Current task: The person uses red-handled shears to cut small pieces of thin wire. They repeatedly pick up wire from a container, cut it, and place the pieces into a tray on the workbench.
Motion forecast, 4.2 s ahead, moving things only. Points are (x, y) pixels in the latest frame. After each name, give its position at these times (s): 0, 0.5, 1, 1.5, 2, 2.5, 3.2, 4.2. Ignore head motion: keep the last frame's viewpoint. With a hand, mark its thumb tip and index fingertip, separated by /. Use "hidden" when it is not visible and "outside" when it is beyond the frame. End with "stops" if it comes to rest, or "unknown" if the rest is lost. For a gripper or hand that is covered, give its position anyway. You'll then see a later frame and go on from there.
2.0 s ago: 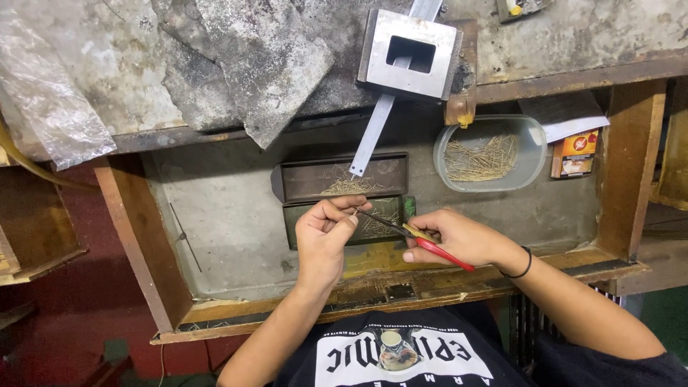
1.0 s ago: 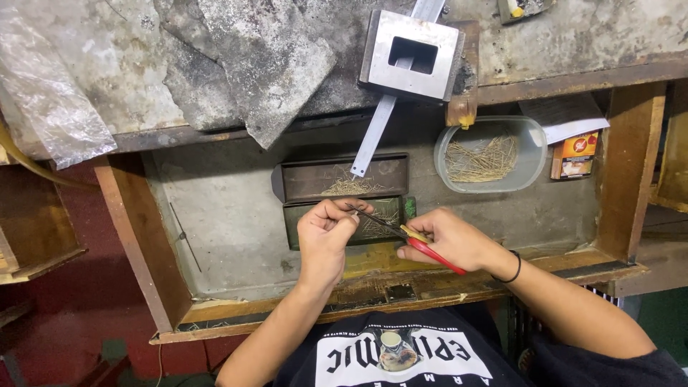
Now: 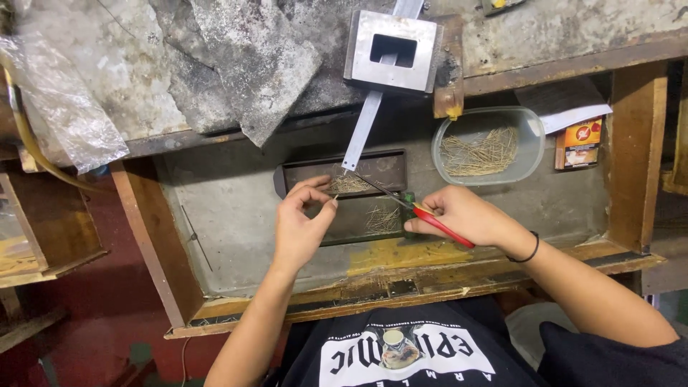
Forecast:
shears with red and yellow handles: (415, 210) (469, 209) (517, 168) (564, 165) (567, 153) (561, 143) (570, 144) (577, 140)
thin brass wire piece: (335, 198) (353, 207) hidden hidden hidden hidden hidden hidden
left hand: (334, 203)/(333, 203) (353, 209)/(350, 209) (414, 226)/(419, 221) (482, 152)/(480, 157) (486, 142)/(484, 150) (468, 148)/(480, 146) (465, 156)/(476, 140) (472, 156)/(476, 154)
right hand: (410, 228)/(439, 231) (463, 227)/(486, 226) (502, 184)/(533, 189) (536, 172)/(584, 174) (547, 161)/(585, 166) (547, 154)/(577, 158) (552, 145)/(579, 153) (558, 144)/(587, 154)

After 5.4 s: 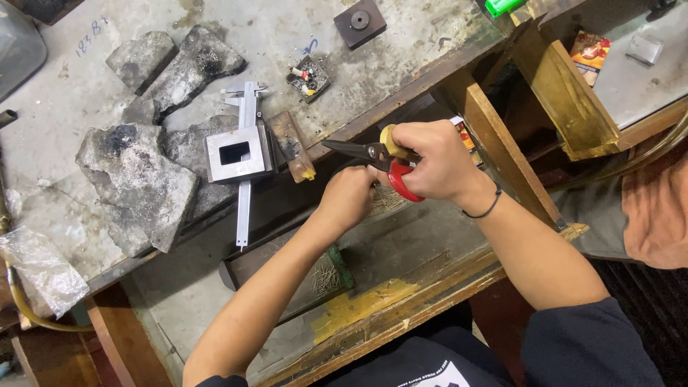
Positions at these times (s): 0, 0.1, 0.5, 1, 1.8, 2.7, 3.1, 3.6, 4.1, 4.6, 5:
shears with red and yellow handles: (387, 157) (387, 158) (385, 157) (384, 157) (383, 158) (386, 160) (345, 235) (274, 296) stops
thin brass wire piece: hidden hidden hidden hidden hidden (378, 188) (318, 243) (257, 273) (258, 273) (261, 274) (264, 275)
left hand: (373, 191)/(373, 189) (378, 193)/(377, 190) (380, 191)/(380, 188) (379, 194)/(374, 194) (384, 189)/(381, 187) (383, 198)/(385, 183) (315, 248)/(310, 231) (262, 277)/(260, 256) (267, 282)/(259, 254) (268, 282)/(258, 249) (272, 279)/(265, 250)
right hand: (390, 165)/(398, 164) (391, 163)/(399, 164) (391, 164)/(398, 163) (391, 165)/(399, 164) (396, 167)/(398, 164) (392, 164)/(402, 164) (326, 250)/(332, 232) (260, 291)/(252, 272) stops

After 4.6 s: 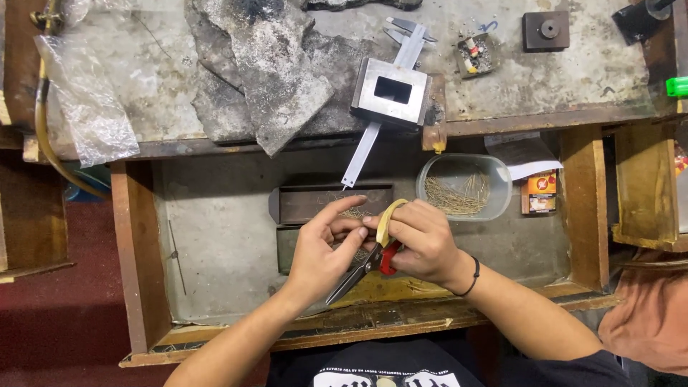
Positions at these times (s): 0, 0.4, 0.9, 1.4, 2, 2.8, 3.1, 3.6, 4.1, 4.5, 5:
shears with red and yellow handles: (377, 255) (378, 252) (412, 213) (427, 192) (419, 200) (419, 196) (411, 199) (433, 183) (434, 177) stops
thin brass wire piece: (363, 223) (364, 224) (368, 224) (377, 224) (376, 223) (374, 223) (370, 221) (344, 202) (345, 195) stops
left hand: (363, 233)/(365, 196) (365, 231)/(365, 200) (365, 232)/(358, 219) (373, 233)/(372, 227) (376, 230)/(377, 223) (372, 227)/(368, 224) (369, 229)/(364, 233) (344, 210)/(339, 217) (345, 202)/(339, 209) stops
right hand: (362, 239)/(366, 222) (361, 239)/(366, 222) (374, 232)/(381, 208) (388, 213)/(403, 206) (380, 218)/(396, 212) (380, 215)/(397, 209) (375, 220)/(389, 212) (394, 201)/(408, 197) (397, 197)/(411, 193) stops

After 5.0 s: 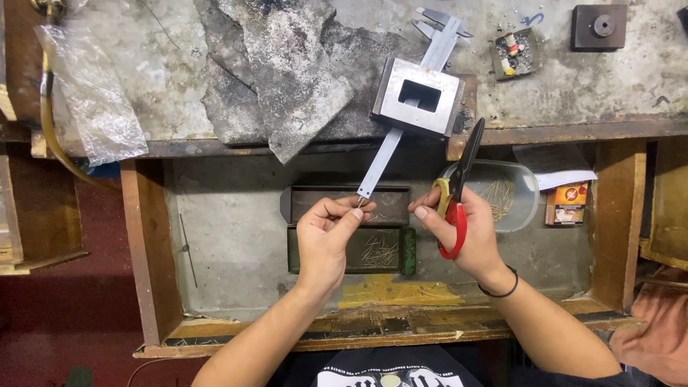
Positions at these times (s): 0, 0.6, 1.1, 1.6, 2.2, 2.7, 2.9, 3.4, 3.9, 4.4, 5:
shears with red and yellow handles: (456, 190) (449, 217) (439, 235) (432, 232) (423, 228) (420, 231) (418, 239) (408, 255) (403, 252) (440, 246) (615, 191)
thin brass wire piece: (360, 203) (359, 203) (358, 204) (360, 204) (359, 204) (358, 206) (356, 214) (350, 229) (352, 230) hidden hidden
left hand: (361, 211)/(354, 216) (360, 211)/(354, 216) (360, 212)/(355, 217) (360, 212)/(355, 215) (360, 211)/(356, 215) (360, 212)/(355, 216) (357, 222)/(352, 227) (354, 232)/(348, 239) (353, 234)/(348, 235) (374, 252)/(371, 250) (461, 236)/(467, 226)
right hand: (416, 209)/(428, 204) (425, 235)/(437, 221) (436, 257)/(447, 243) (428, 255)/(442, 246) (416, 250)/(431, 242) (409, 254)/(431, 250) (407, 264)/(432, 259) (399, 275)/(424, 276) (393, 269)/(422, 274) (427, 262)/(450, 268) (579, 197)/(573, 197)

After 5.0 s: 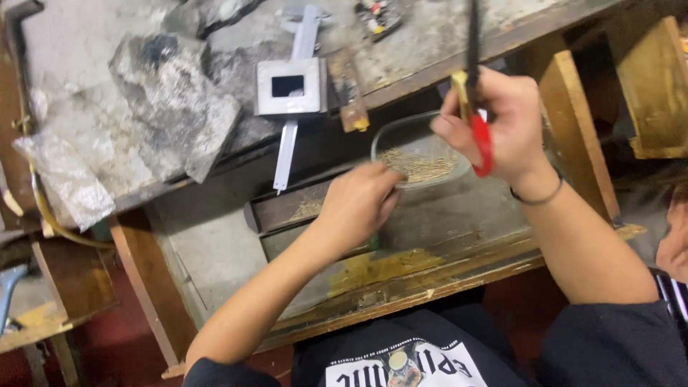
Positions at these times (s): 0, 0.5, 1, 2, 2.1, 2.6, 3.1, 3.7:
shears with red and yellow handles: (471, 102) (463, 109) (467, 104) (467, 104) (466, 102) (445, 113) (432, 111) (424, 154)
thin brass wire piece: hidden hidden hidden hidden hidden (418, 140) (409, 131) (392, 130)
left hand: (395, 195)/(398, 183) (414, 158)/(415, 162) (411, 154)/(419, 153) (423, 152)/(431, 135) (421, 153)/(430, 130) (417, 145)/(421, 127) (409, 135)/(404, 109) (393, 138)/(379, 100)
right hand: (434, 120)/(446, 122) (448, 119)/(475, 122) (446, 112)/(479, 116) (439, 110)/(473, 113) (439, 107)/(473, 114) (441, 139)/(462, 120) (413, 143)/(425, 133) (397, 153)/(398, 122)

